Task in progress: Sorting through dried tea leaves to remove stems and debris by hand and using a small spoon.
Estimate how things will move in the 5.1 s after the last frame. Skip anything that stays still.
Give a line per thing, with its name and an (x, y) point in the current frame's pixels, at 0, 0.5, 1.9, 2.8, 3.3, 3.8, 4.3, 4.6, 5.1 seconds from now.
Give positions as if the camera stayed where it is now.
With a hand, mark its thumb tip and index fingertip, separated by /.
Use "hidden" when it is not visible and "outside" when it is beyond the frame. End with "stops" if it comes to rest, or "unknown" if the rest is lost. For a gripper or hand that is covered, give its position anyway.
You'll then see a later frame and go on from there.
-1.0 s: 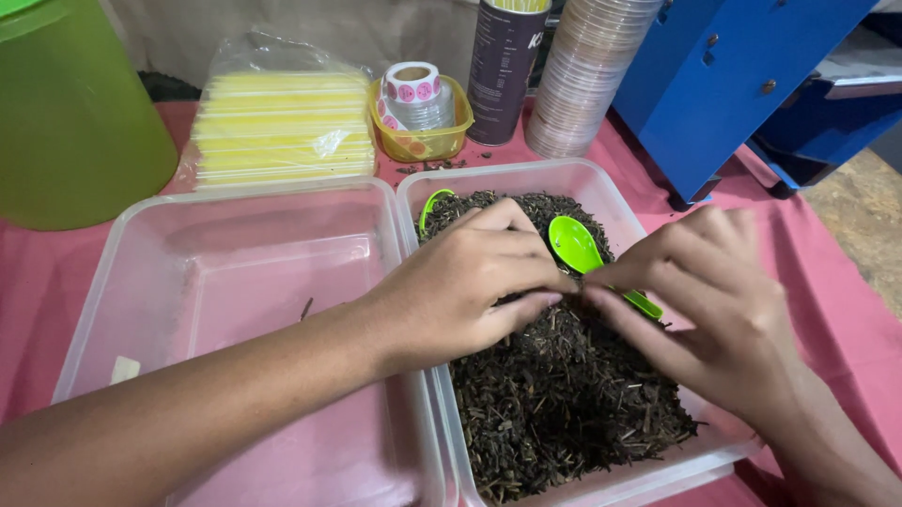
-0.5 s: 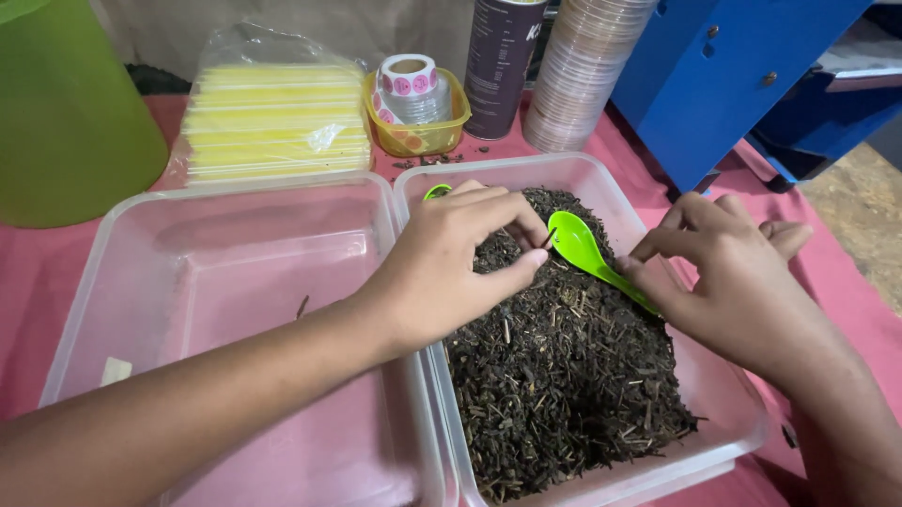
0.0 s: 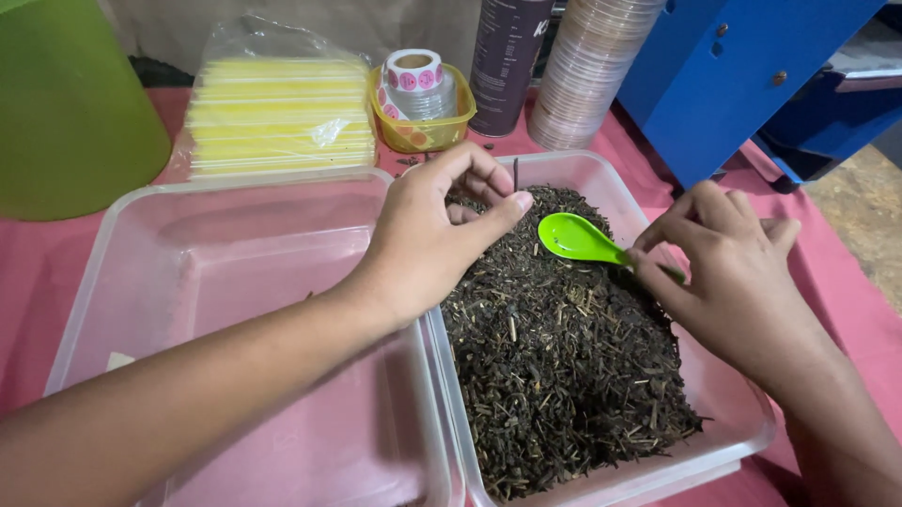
green plastic spoon: (595, 246) (603, 227) (597, 304) (628, 366) (641, 420) (610, 309) (622, 276) (643, 262) (637, 286)
dark tea stem: (516, 175) (511, 170) (512, 171) (512, 179) (513, 182) (516, 185) (553, 200) (587, 248) (600, 349)
left hand: (529, 200)/(509, 199) (517, 193)/(513, 198) (518, 193)/(514, 200) (509, 205)/(519, 211) (509, 205)/(519, 213) (508, 204)/(516, 218) (542, 213)/(549, 226) (567, 280)/(586, 299) (607, 374)/(589, 390)
right hand: (632, 259)/(650, 265) (649, 236)/(655, 231) (655, 297)/(614, 284) (674, 354)/(629, 353) (677, 386)/(637, 421) (652, 302)/(617, 301) (672, 257)/(627, 247) (690, 237)/(645, 234) (691, 274)/(627, 266)

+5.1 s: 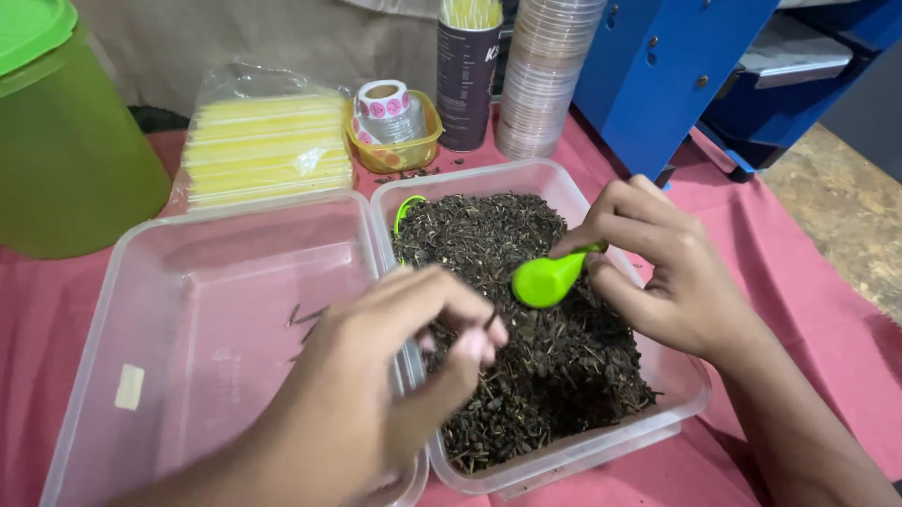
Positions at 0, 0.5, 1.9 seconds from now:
green plastic spoon: (560, 273) (535, 344) (559, 234)
dark tea stem: (490, 318) (471, 239) (476, 246)
left hand: (488, 334)/(490, 353) (466, 249)/(463, 250) (473, 255)/(468, 256)
right hand: (604, 259)/(554, 257) (558, 347)/(527, 340) (582, 238)/(570, 212)

